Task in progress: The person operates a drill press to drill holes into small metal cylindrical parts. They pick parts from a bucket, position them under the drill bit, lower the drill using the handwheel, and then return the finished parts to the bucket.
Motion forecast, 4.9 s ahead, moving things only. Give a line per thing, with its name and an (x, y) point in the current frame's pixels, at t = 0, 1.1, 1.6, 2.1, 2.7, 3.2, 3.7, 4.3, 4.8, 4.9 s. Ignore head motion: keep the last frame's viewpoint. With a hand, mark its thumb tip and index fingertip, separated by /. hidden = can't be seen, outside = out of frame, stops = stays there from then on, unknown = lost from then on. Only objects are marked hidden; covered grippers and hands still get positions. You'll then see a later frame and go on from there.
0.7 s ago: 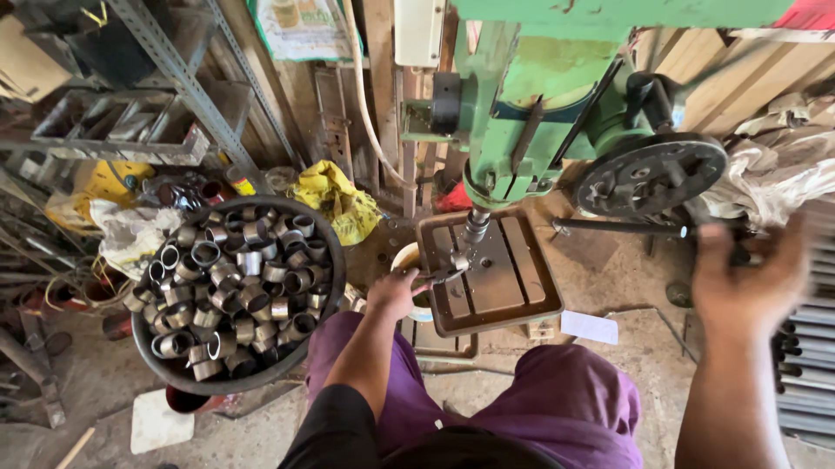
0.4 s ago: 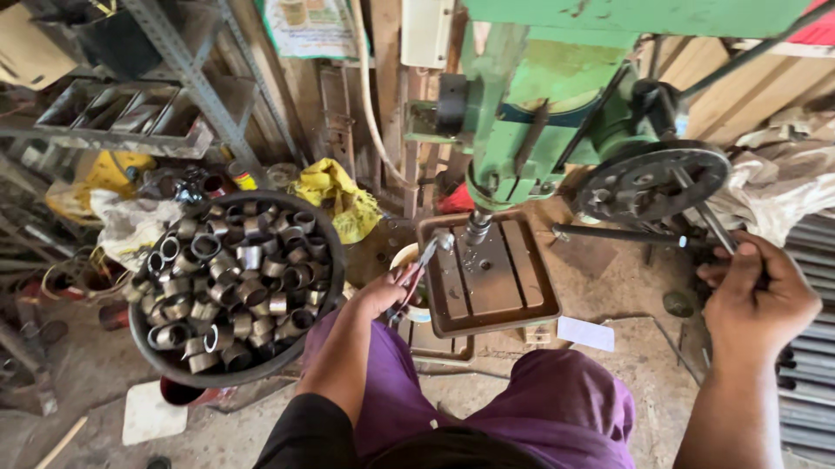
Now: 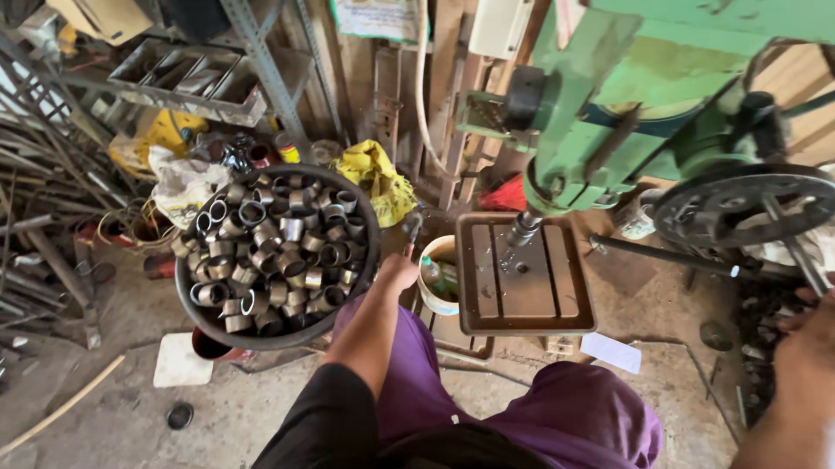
red-handled pliers: (408, 246) (382, 249) (350, 249) (350, 239) (426, 289) (514, 350) (526, 354) (514, 354) (477, 296) (474, 285)
short metal cylinder: hidden hidden hidden (339, 217) (454, 247) (562, 311) (576, 327) (554, 332) (511, 287) (502, 275)
black handwheel with feed levers: (749, 206) (720, 208) stops
left hand: (420, 262)/(409, 251) (396, 245)/(392, 235) (364, 248)/(361, 244) (364, 241)/(361, 234) (417, 346)/(436, 309) (472, 394)/(500, 357) (484, 378)/(508, 367) (469, 380)/(496, 364) (460, 310)/(460, 289) (464, 293)/(460, 268)

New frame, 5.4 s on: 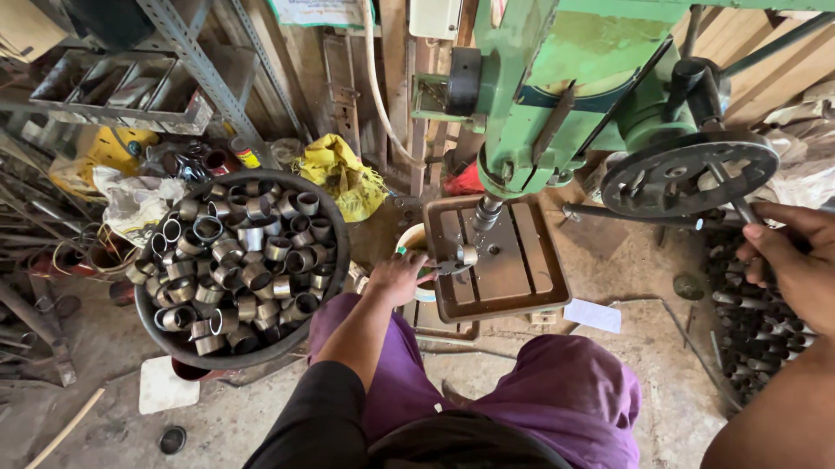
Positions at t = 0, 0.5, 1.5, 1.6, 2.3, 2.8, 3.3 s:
right hand: (750, 227)/(748, 213) (748, 232)/(749, 217) (677, 239)/(680, 234) (686, 242)/(689, 235) (673, 232)/(674, 232) (670, 227)/(674, 229) (699, 241)/(698, 238)

